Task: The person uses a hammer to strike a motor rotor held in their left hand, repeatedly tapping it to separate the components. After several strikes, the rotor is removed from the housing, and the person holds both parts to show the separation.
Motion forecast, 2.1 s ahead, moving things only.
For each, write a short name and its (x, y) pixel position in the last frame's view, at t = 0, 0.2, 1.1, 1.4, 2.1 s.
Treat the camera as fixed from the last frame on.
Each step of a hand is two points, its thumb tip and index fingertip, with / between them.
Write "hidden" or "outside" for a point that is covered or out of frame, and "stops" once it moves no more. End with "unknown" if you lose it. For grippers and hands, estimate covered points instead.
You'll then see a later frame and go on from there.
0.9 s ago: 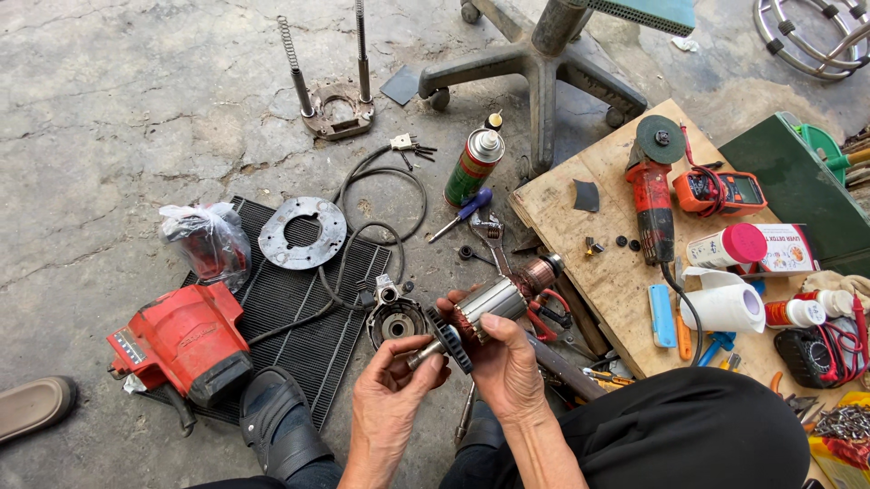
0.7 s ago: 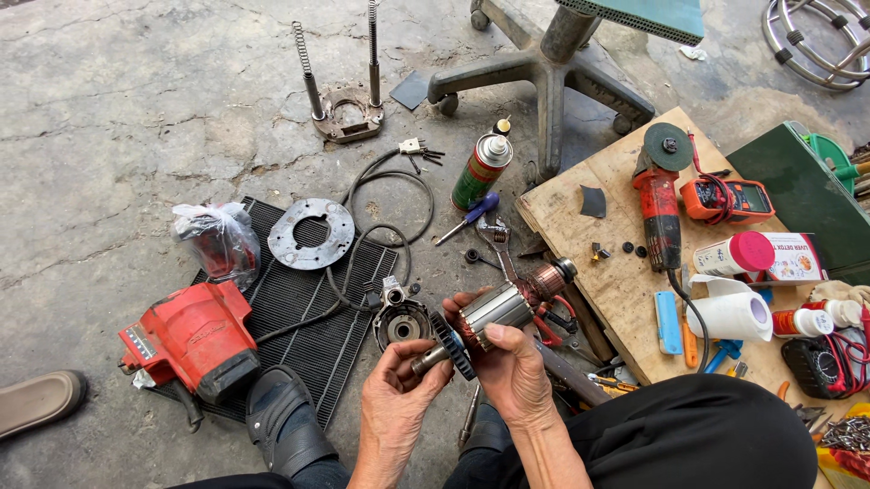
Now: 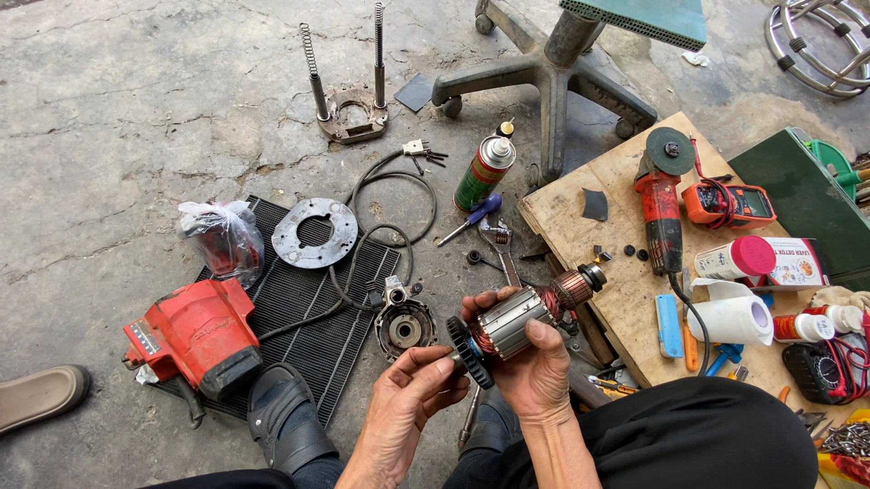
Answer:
motor rotor with copper windings and black fan: (514, 322) (508, 324) (492, 323) (492, 322) (474, 331)
left hand: (449, 370)/(450, 361) (442, 367)/(445, 362) (450, 372)/(445, 357) (449, 374)/(444, 356) (458, 370)/(441, 345)
right hand: (528, 333)/(505, 302) (522, 335)/(497, 304) (500, 327)/(485, 304) (499, 324)/(484, 304) (500, 309)/(456, 315)

